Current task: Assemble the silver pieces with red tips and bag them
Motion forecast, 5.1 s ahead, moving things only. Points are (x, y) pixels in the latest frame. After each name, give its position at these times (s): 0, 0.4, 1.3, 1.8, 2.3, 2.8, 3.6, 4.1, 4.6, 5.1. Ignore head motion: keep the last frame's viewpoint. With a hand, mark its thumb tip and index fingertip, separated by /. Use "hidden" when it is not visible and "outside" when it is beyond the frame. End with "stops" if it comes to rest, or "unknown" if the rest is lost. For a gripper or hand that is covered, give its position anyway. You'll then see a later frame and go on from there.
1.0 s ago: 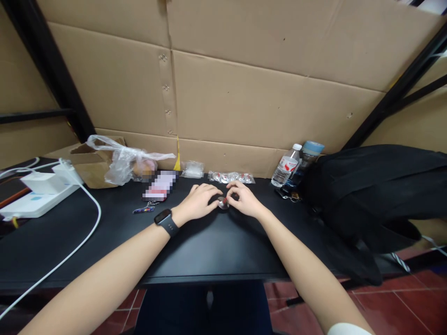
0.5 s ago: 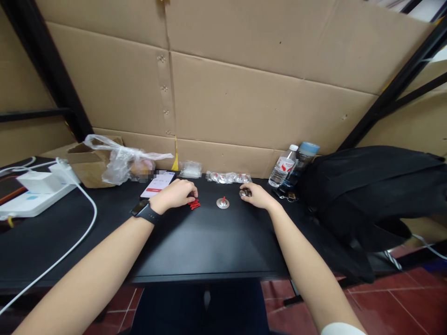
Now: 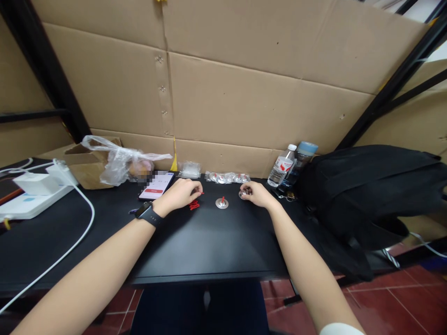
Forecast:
silver disc with red tip: (221, 203) (221, 203) (221, 203) (221, 203) (221, 203) (222, 205) (220, 195) (220, 194) (230, 195) (232, 193)
silver disc with pin: (244, 192) (224, 188) (217, 190) (217, 192) (216, 196) (216, 199) (218, 194) (218, 194) (227, 195) (229, 193)
small red tip cap: (200, 193) (212, 191) (214, 190) (215, 191) (216, 195) (213, 199) (213, 193) (214, 194) hidden hidden
left hand: (199, 194)/(199, 196) (211, 192)/(211, 193) (214, 191)/(215, 192) (214, 189)/(214, 190) (219, 200)/(218, 199) (213, 198)/(212, 201) (216, 193)/(216, 195) (216, 194)/(216, 195) (192, 186)/(192, 184) (189, 184)/(195, 180)
right hand: (243, 197)/(241, 192) (226, 194)/(225, 186) (216, 198)/(220, 190) (219, 193)/(220, 197) (220, 194)/(220, 198) (225, 204)/(223, 206) (220, 194)/(219, 186) (218, 203)/(216, 186) (228, 204)/(224, 191) (230, 202)/(227, 188)

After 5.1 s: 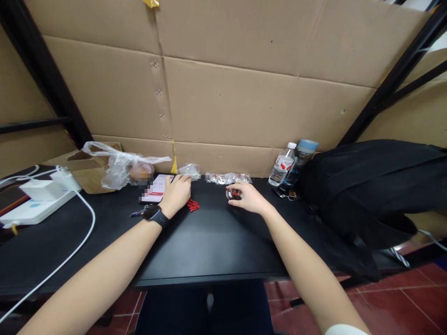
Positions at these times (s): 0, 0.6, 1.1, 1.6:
silver disc with red tip: (232, 194) (241, 187) (236, 200) (235, 205)
silver disc with pin: (229, 194) (238, 187) (234, 200) (233, 207)
small clear plastic bag: (187, 172) (220, 201) stops
left hand: (189, 185)/(195, 181) (217, 210)/(221, 212) (218, 213)/(224, 212) (218, 216)/(228, 214)
right hand: (230, 202)/(227, 189) (236, 195)/(234, 182) (235, 209)/(235, 200) (234, 215)/(236, 210)

